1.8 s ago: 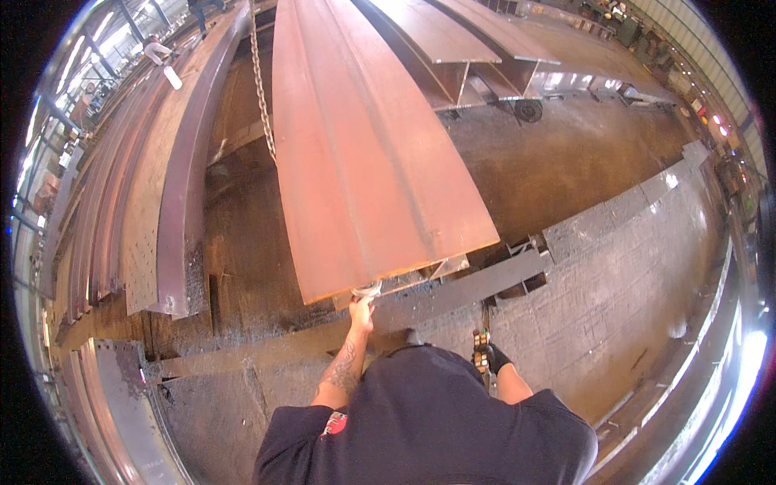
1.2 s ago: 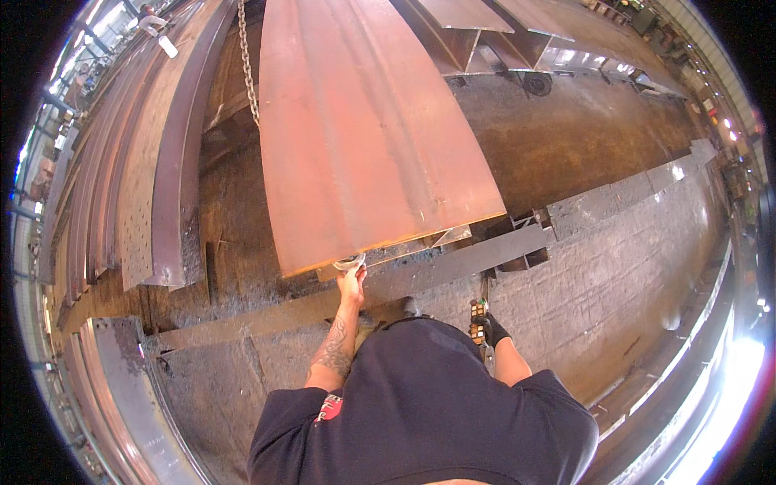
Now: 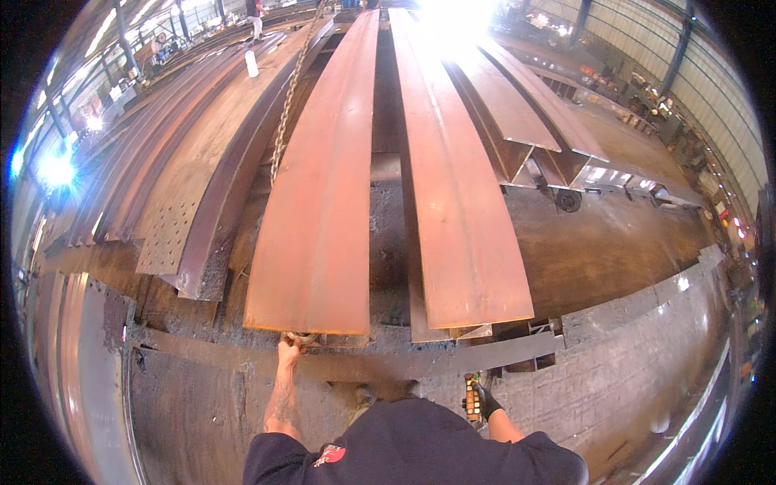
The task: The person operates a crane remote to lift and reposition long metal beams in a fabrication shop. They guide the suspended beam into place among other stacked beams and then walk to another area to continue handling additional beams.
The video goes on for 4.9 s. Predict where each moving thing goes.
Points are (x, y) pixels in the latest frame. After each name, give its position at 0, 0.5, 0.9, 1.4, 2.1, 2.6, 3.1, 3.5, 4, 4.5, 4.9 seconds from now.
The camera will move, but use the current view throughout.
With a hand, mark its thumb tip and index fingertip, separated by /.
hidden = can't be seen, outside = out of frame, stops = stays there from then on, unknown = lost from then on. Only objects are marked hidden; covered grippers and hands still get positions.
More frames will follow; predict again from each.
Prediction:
crane remote control: (472, 399) (473, 410) (471, 402) (466, 396) (459, 388) (468, 392) (494, 429) (475, 430) (480, 404) (463, 400) (452, 409)
long rust-red steel I-beam: (325, 182) (305, 187) (292, 201) (298, 210) (329, 188) (344, 191) (356, 208) (357, 194) (347, 194) (344, 212) (327, 186)
metal lifting hook on a chain: (299, 338) (276, 339) (265, 341) (274, 343) (306, 345) (326, 342) (335, 339) (332, 336) (332, 345) stops
left hand: (299, 337)/(297, 332) (272, 337)/(273, 337) (263, 337)/(264, 337) (273, 343)/(273, 342) (304, 344)/(299, 341) (324, 341)/(319, 337) (331, 339)/(326, 336) (333, 338)/(331, 333) (340, 348)/(329, 337) (339, 362)/(336, 353) (341, 358)/(335, 351)
right hand: (474, 383)/(467, 390) (475, 395)/(470, 402) (472, 387)/(467, 395) (463, 395)/(462, 393) (463, 372)/(459, 380) (473, 378)/(466, 385) (499, 416)/(498, 425) (479, 415)/(477, 423) (481, 390)/(477, 396) (466, 387)/(459, 393) (450, 396)/(448, 403)

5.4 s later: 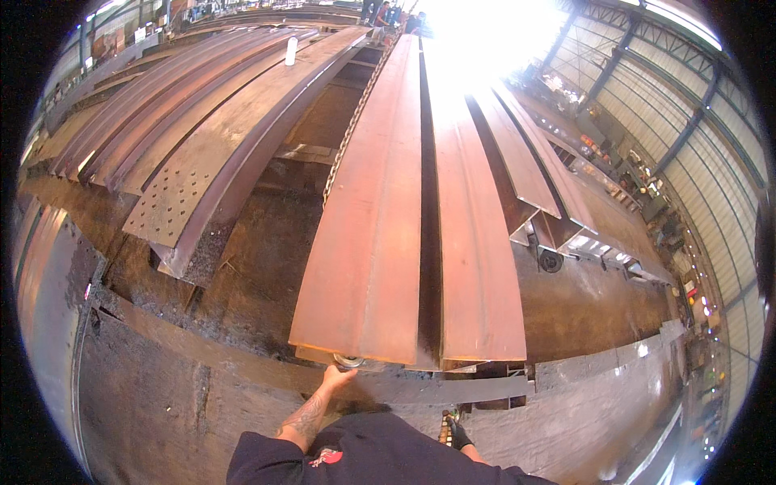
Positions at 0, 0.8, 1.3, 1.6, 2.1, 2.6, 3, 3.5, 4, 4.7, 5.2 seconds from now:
crane remote control: (447, 428) (443, 448) (436, 452) (437, 449) (440, 449) (445, 454) (446, 452) (455, 463) (442, 471) (427, 467) (409, 480)
metal lifting hook on a chain: (348, 361) (357, 357) (361, 356) (357, 357) (352, 355) (348, 355) (346, 356) (345, 355) (349, 363) (252, 325) (331, 314)
left hand: (356, 370)/(349, 371) (338, 366)/(343, 365) (344, 364)/(349, 362) (343, 363)/(345, 361) (350, 362)/(350, 360) (341, 360)/(346, 363) (337, 357)/(337, 364) (346, 355)/(344, 355) (336, 362)/(324, 354) (231, 328)/(223, 320) (302, 305)/(288, 300)
right hand: (448, 419)/(446, 426) (444, 435)/(441, 439) (435, 442)/(436, 445) (436, 441)/(436, 445) (441, 438)/(440, 443) (445, 446)/(444, 450) (445, 441)/(444, 444) (450, 446)/(453, 442) (445, 452)/(439, 460) (436, 452)/(427, 458) (418, 467)/(409, 472)

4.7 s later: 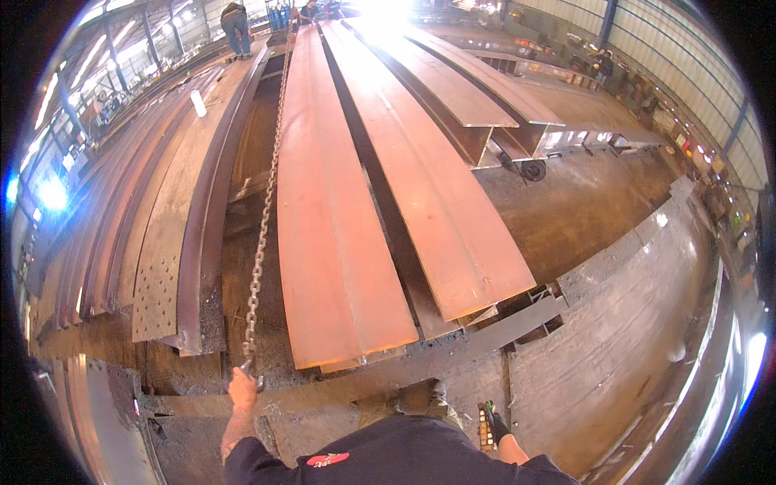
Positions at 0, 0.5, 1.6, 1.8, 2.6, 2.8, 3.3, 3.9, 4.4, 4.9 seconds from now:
crane remote control: (485, 427) (474, 446) (479, 403) (475, 406) (475, 436) (473, 433) (477, 416) (472, 388) (419, 397) (337, 422)
metal lifting hook on a chain: (250, 371) (297, 336) (261, 417) (310, 402) (346, 345) (348, 339) (313, 297) (313, 297) (313, 297) hidden
left hand: (249, 377)/(239, 373) (293, 331)/(281, 332) (322, 402)/(311, 401) (340, 390)/(329, 393) (348, 334)/(336, 336) (355, 333)/(336, 335) (365, 366)/(369, 374) (380, 481)/(376, 484) outside outside
right hand: (488, 410)/(482, 418) (477, 430)/(471, 437) (468, 387)/(466, 397) (469, 390)/(467, 400) (471, 427)/(470, 437) (470, 422)/(469, 432) (471, 406)/(471, 415) (459, 386)/(463, 388) (404, 401)/(407, 400) (329, 441)/(327, 434)

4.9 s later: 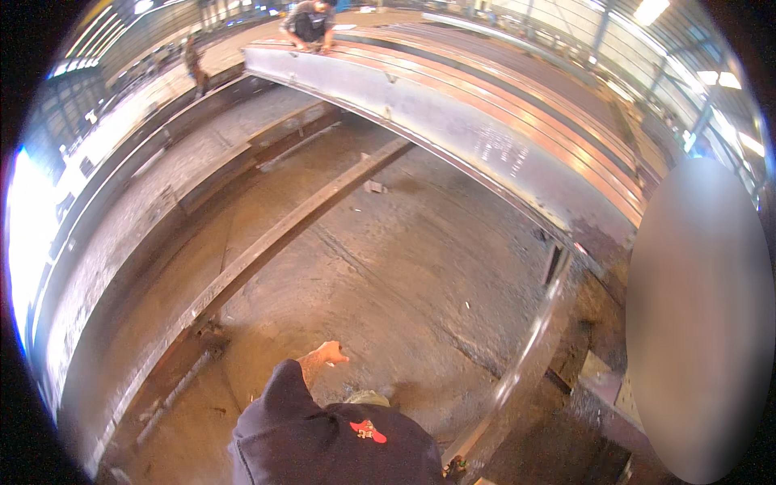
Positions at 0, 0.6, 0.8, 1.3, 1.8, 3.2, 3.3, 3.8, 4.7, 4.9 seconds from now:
crane remote control: (453, 468) (498, 418) (512, 407) (521, 384) (549, 351) (600, 317) (615, 307) (628, 304) (638, 343) (635, 339)
left hand: (346, 360)/(339, 350) (378, 361)/(374, 352) (395, 337)/(394, 332) (451, 293)/(451, 291) (507, 241)/(507, 244) (532, 239)/(531, 241) (534, 242)/(534, 243) (595, 256)/(596, 254) (651, 266)/(649, 266) (654, 265)/(652, 265)
right hand: (448, 447)/(452, 446) (492, 404)/(495, 404) (514, 391)/(520, 388) (530, 367)/(531, 376) (560, 342)/(555, 357) (604, 310)/(604, 320) (617, 300)/(620, 309) (630, 298)/(630, 306) (644, 344)/(642, 350) (642, 341)/(639, 348)

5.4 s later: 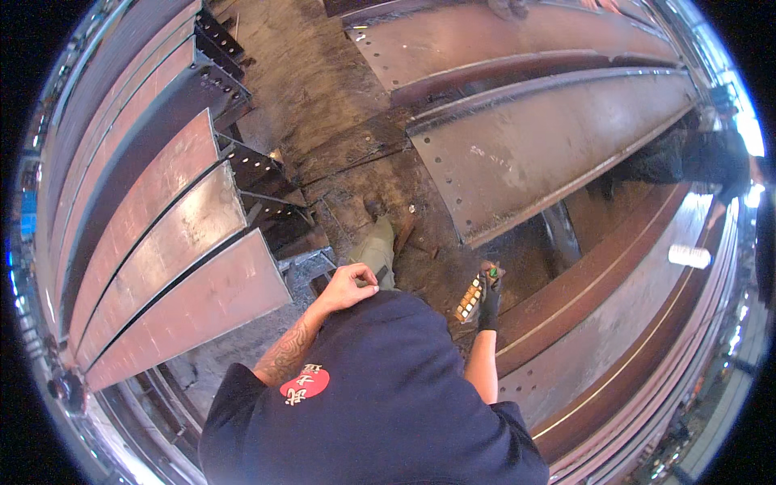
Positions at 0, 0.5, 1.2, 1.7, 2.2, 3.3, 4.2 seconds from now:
crane remote control: (474, 293) (454, 183) (388, 83) (373, 40) (338, 22) outside outside
left hand: (375, 289)/(370, 286) (327, 210)/(320, 211) (279, 115)/(274, 119) (261, 39)/(252, 34) (252, 22)/(247, 16) outside outside
right hand: (481, 275)/(490, 269) (437, 168)/(454, 165) (371, 81)/(385, 76) (359, 33)/(372, 37) (325, 19)/(341, 22) outside outside

